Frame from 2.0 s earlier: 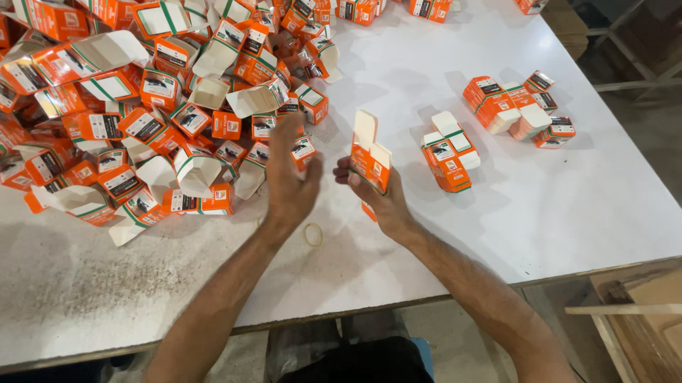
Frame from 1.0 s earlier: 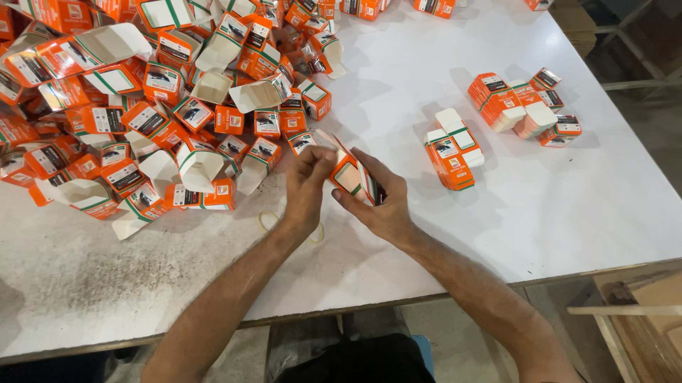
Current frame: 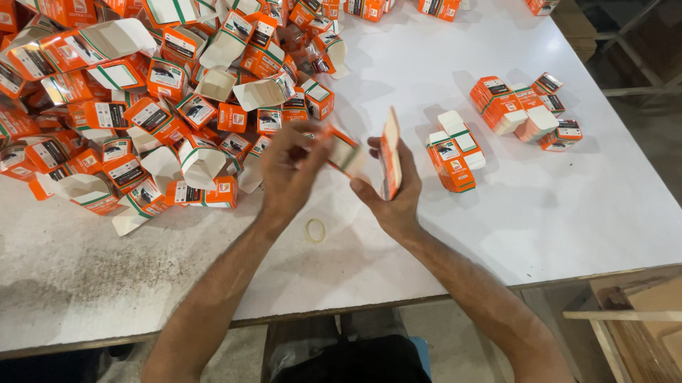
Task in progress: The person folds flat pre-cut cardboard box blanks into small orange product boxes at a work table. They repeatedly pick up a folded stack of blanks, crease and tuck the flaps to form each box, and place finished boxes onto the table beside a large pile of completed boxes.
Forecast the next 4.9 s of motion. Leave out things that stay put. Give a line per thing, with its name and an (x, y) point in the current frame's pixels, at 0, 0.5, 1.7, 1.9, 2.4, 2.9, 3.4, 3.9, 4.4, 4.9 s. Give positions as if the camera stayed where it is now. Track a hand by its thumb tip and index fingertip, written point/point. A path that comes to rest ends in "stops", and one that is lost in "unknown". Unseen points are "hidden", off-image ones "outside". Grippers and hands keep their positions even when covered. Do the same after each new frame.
thin stack of orange box blanks: (391, 157) (368, 178) (377, 153) (376, 151) (379, 153) hidden hidden hidden hidden hidden
small orange box: hidden hidden (361, 185) (361, 185) (265, 51) hidden hidden hidden hidden hidden
left hand: (326, 144)/(313, 146) (345, 178)/(349, 163) (341, 165)/(341, 158) (339, 162)/(342, 158) (297, 136)/(278, 111) (337, 170)/(339, 164) (346, 168)/(341, 147) (335, 161)/(338, 146) (345, 165)/(354, 165) (290, 133)/(265, 93)
right hand: (354, 181)/(382, 138) (355, 180)/(337, 173) (361, 175)/(355, 163) (363, 174)/(355, 163) (359, 172)/(370, 133) (374, 174)/(345, 169) (360, 177)/(358, 150) (353, 181)/(355, 149) (367, 168)/(359, 150) (400, 155)/(462, 101)

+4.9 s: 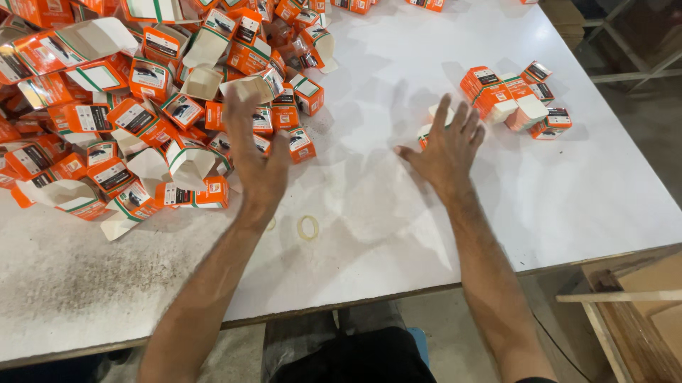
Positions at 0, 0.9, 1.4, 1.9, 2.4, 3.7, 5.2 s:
thick bundle of orange box blanks: (440, 133) (378, 146) (409, 140) (372, 175) (380, 182) (351, 156) (373, 141)
left hand: (280, 129)/(252, 90) (340, 164)/(345, 167) (374, 183)/(375, 196) (297, 125)/(296, 130) (359, 196)/(371, 153) (352, 166)/(344, 137) (339, 168)/(335, 139)
right hand: (392, 148)/(452, 92) (375, 160)/(355, 141) (432, 137)/(382, 106) (384, 202)/(346, 155) (379, 207)/(376, 169) (346, 195)/(344, 151) (374, 172)/(348, 154)

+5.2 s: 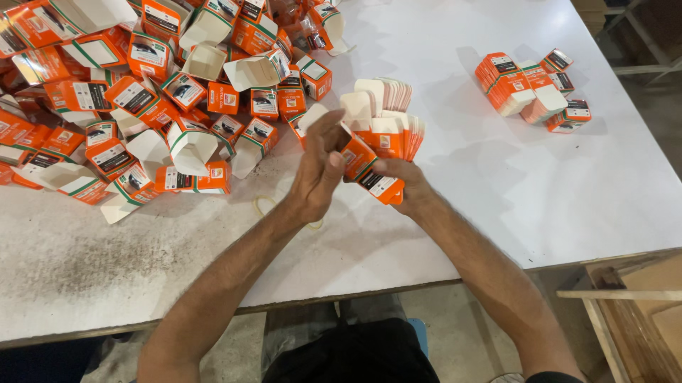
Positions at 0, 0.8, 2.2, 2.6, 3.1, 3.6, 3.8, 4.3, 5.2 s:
thick bundle of orange box blanks: (384, 130) (399, 133) (386, 129) (388, 143) (394, 131) (398, 130) (382, 136) (385, 129) (394, 130)
small orange box: hidden hidden (361, 163) (349, 158) (359, 164) (266, 49) (226, 51) (108, 57) (108, 57)
left hand: (345, 156)/(343, 125) (337, 140)/(342, 130) (343, 153)/(342, 128) (334, 146)/(325, 126) (336, 142)/(336, 137) (292, 108)/(272, 96) (355, 143)/(342, 111) (348, 154)/(343, 121) (340, 143)/(341, 140)
right hand: (381, 162)/(354, 142) (370, 166)/(362, 136) (376, 168)/(356, 141) (348, 186)/(364, 137) (372, 168)/(357, 141) (373, 162)/(363, 129) (375, 171)/(352, 139) (370, 166)/(359, 139) (371, 165)/(361, 139)

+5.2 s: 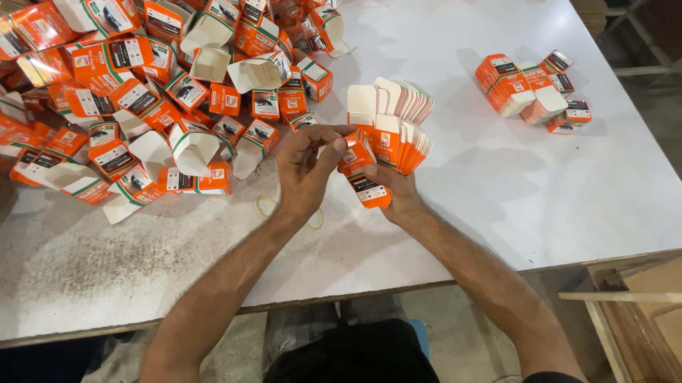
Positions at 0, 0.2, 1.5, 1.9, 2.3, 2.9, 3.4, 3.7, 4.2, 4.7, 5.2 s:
thick bundle of orange box blanks: (394, 131) (400, 129) (384, 133) (386, 144) (396, 131) (405, 129) (383, 135) (392, 129) (365, 153) (384, 145) (399, 128)
small orange box: (361, 165) (366, 163) (248, 32) stops
small orange box: hidden hidden (357, 170) (348, 160) (363, 165) (228, 31) hidden hidden hidden hidden hidden
small orange box: hidden hidden hidden hidden hidden hidden (364, 157) (362, 162) (341, 168) (349, 172) (369, 175)
left hand: (341, 144)/(341, 141) (348, 154)/(351, 149) (343, 153)/(340, 127) (330, 145)/(326, 143) (341, 146)/(338, 139) (291, 113)/(266, 91) (337, 148)/(329, 146) (336, 144)/(331, 131) (344, 147)/(339, 146) (339, 160)/(336, 141) (346, 155)/(354, 153)
right hand: (372, 166)/(361, 140) (371, 160)/(367, 133) (366, 174)/(357, 143) (343, 186)/(365, 136) (369, 168)/(360, 140) (363, 162)/(374, 121) (381, 162)/(352, 143) (379, 165)/(351, 151) (345, 191)/(360, 134) (353, 190)/(366, 138) (376, 166)/(365, 132)

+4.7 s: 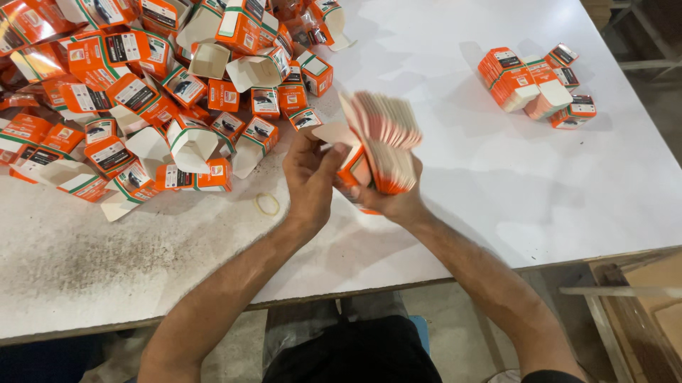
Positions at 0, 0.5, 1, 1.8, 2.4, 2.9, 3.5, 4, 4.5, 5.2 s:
thick bundle of orange box blanks: (386, 140) (402, 123) (384, 129) (397, 126) (397, 125) (390, 129) (372, 142) (388, 126) (379, 143) (394, 127)
small orange box: (351, 168) (371, 171) hidden hidden hidden hidden hidden hidden hidden hidden
small orange box: hidden hidden hidden hidden hidden hidden hidden (365, 153) (346, 155) (365, 164)
left hand: (340, 156)/(337, 136) (348, 151)/(356, 149) (293, 117)/(280, 82) (337, 147)/(333, 148) (345, 146)/(346, 136) (342, 138)/(332, 139) (345, 145)/(337, 146) (341, 139)/(337, 130) (331, 135)/(329, 151) (341, 152)/(349, 138)
right hand: (355, 186)/(368, 133) (378, 162)/(367, 127) (368, 164)/(355, 126) (357, 171)/(361, 131) (369, 165)/(362, 131) (356, 165)/(369, 128) (379, 157)/(352, 141) (376, 159)/(349, 138) (342, 182)/(363, 133) (363, 163)/(363, 131)

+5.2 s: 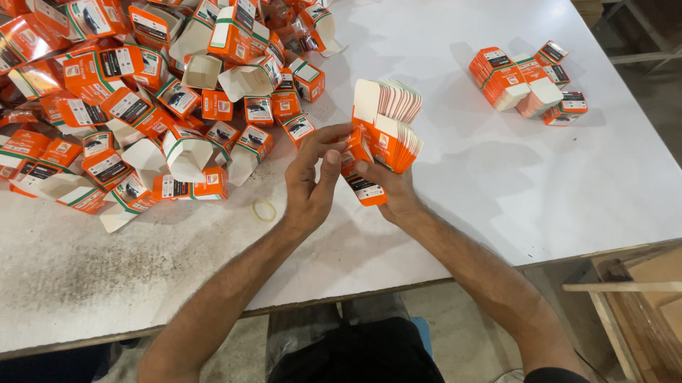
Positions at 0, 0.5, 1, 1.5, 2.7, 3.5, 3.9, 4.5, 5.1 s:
thick bundle of orange box blanks: (388, 130) (373, 134) (363, 148) (382, 129) (392, 128) (368, 140) (387, 125) (390, 127) (394, 127)
left hand: (335, 157)/(343, 142) (313, 128)/(301, 91) (347, 159)/(341, 138) (340, 160)/(329, 129) (333, 150)/(343, 148) (335, 150)/(331, 150) (333, 149)/(330, 137) (330, 142)/(334, 133) (339, 150)/(344, 141)
right hand: (358, 167)/(357, 135) (365, 160)/(348, 133) (362, 177)/(340, 156) (359, 171)/(356, 134) (362, 165)/(360, 131) (363, 157)/(340, 147) (357, 161)/(359, 129) stops

